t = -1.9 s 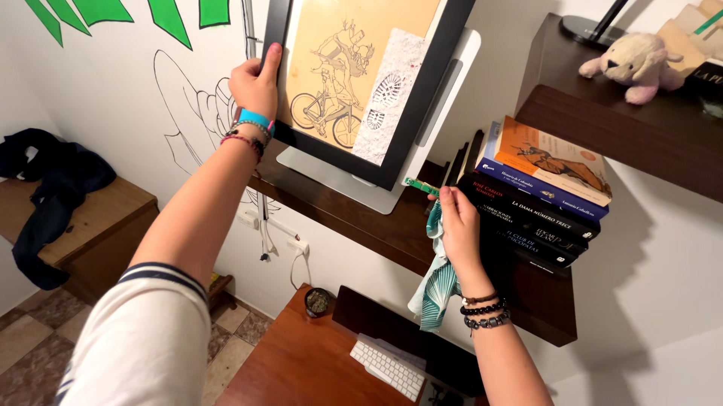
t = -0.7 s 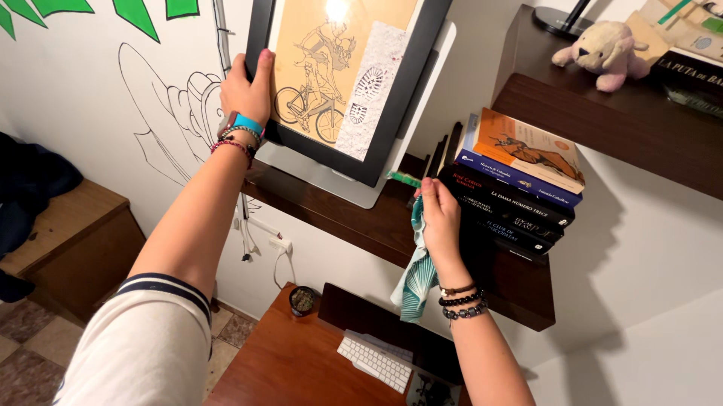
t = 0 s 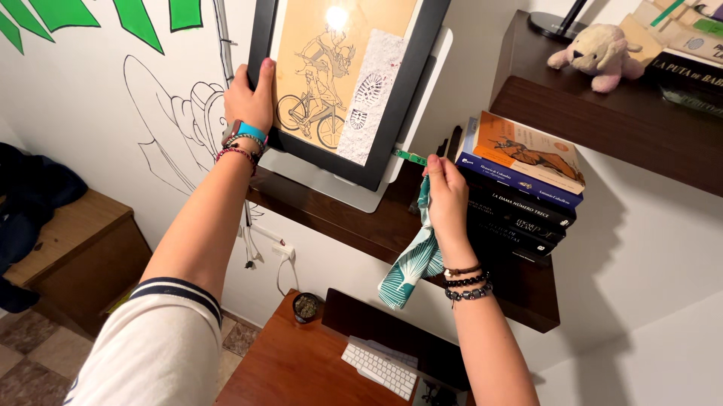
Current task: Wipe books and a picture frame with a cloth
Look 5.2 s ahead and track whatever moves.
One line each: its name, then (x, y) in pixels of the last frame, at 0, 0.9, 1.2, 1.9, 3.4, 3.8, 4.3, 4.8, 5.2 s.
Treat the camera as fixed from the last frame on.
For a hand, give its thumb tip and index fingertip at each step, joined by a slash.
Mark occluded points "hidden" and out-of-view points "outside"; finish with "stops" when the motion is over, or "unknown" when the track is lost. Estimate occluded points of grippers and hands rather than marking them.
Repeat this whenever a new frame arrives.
teal leaf-patterned cloth: (413, 255) (410, 278) (385, 300) (376, 327) (334, 319) (308, 300) (306, 307) (433, 239) (375, 210)
black-framed bicycle drawing: (338, 77) (324, 105) stops
left hand: (265, 58)/(256, 84) (399, 261)/(396, 226) (387, 252)/(384, 245) (393, 279)/(387, 272) (359, 227)/(349, 249) (269, 208)/(267, 219) (353, 315)/(348, 317) (327, 257)/(330, 247) (296, 210)/(287, 195)
right hand: (436, 156)/(427, 179) (411, 237)/(413, 204) (403, 260)/(411, 233) (398, 294)/(398, 260) (343, 370)/(337, 330) (361, 334)/(360, 317) (355, 303)/(333, 303) (421, 249)/(432, 248) (329, 226)/(345, 194)

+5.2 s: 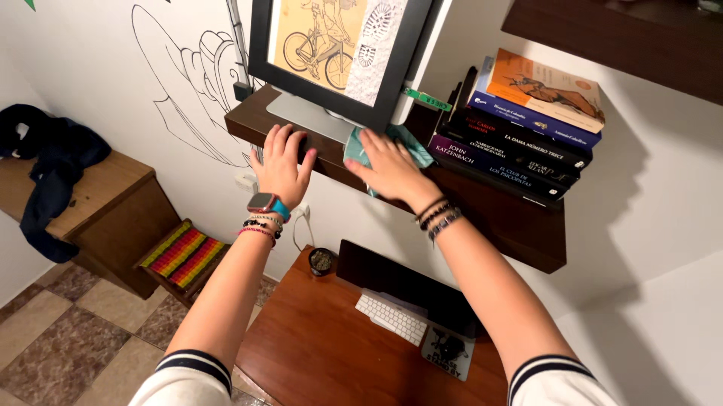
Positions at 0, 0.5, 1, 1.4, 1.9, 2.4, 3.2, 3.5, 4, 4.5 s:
teal leaf-patterned cloth: (390, 147) (420, 119) (421, 118) (390, 132) (348, 132) (304, 101) hidden hidden (264, 95) (292, 120)
left hand: (312, 148)/(304, 134) (316, 153)/(305, 131) (316, 153)/(304, 132) (317, 154)/(304, 133) (319, 154)/(306, 133) (324, 154)/(307, 128) (322, 155)/(307, 129) (323, 155)/(309, 129) (288, 172)/(269, 147) (278, 190)/(262, 179)
right hand: (344, 160)/(360, 132) (355, 113)/(378, 108) (372, 125)/(390, 120) (321, 110)/(359, 121) (311, 138)/(319, 118) (296, 96)/(308, 106) (277, 95)/(298, 94) (270, 93)/(292, 86) (251, 100)/(269, 81) (267, 141)/(258, 112)

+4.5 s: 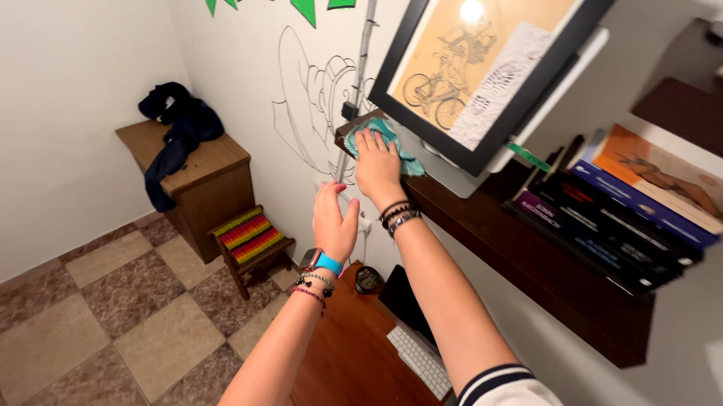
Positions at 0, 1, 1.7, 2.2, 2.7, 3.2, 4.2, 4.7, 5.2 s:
teal leaf-patterned cloth: (384, 144) (614, 318) outside (474, 388) outside outside outside outside outside
left hand: (356, 202)/(346, 188) (453, 315)/(445, 307) (489, 404)/(480, 380) outside outside outside outside (382, 385)/(374, 373) (363, 405)/(362, 396)
right hand: (357, 157)/(358, 131) (607, 343)/(616, 311) outside/(527, 399) outside/(497, 393) outside outside outside outside outside

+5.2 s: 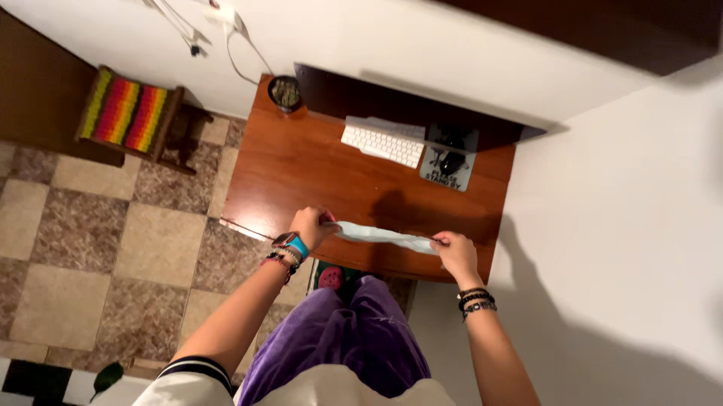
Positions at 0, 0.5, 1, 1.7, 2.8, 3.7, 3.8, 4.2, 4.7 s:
teal leaf-patterned cloth: (384, 236) (374, 203) (366, 190) stops
left hand: (338, 229)/(333, 222) (334, 199)/(331, 195) (314, 242)/(309, 215) (312, 247)/(308, 220) (311, 254)/(309, 232) (275, 278)/(276, 270) (271, 274)/(273, 266) (276, 254)/(276, 244) (280, 246)/(279, 241)
right hand: (430, 244)/(434, 239) (419, 213)/(417, 206) (395, 253)/(409, 235) (401, 262)/(408, 240) (395, 272)/(405, 254) (365, 297)/(362, 287) (359, 289)/(355, 281) (322, 282)/(320, 272) (339, 287)/(337, 279)

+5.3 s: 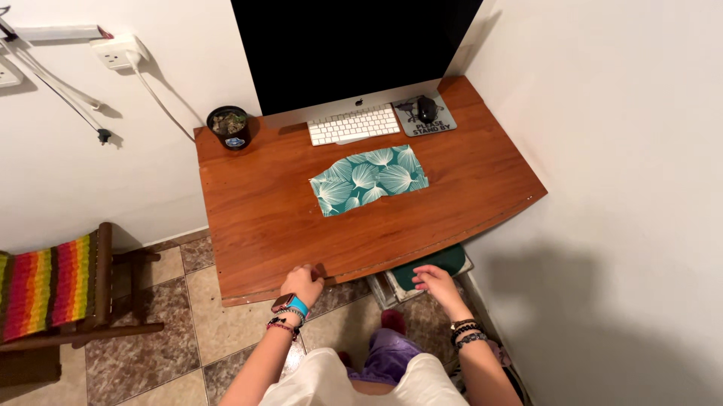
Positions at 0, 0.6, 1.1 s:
left hand: (321, 280)/(317, 278) (346, 262)/(344, 259) (341, 217)/(329, 207)
right hand: (421, 276)/(414, 271) (444, 268)/(436, 262) (403, 194)/(398, 184)

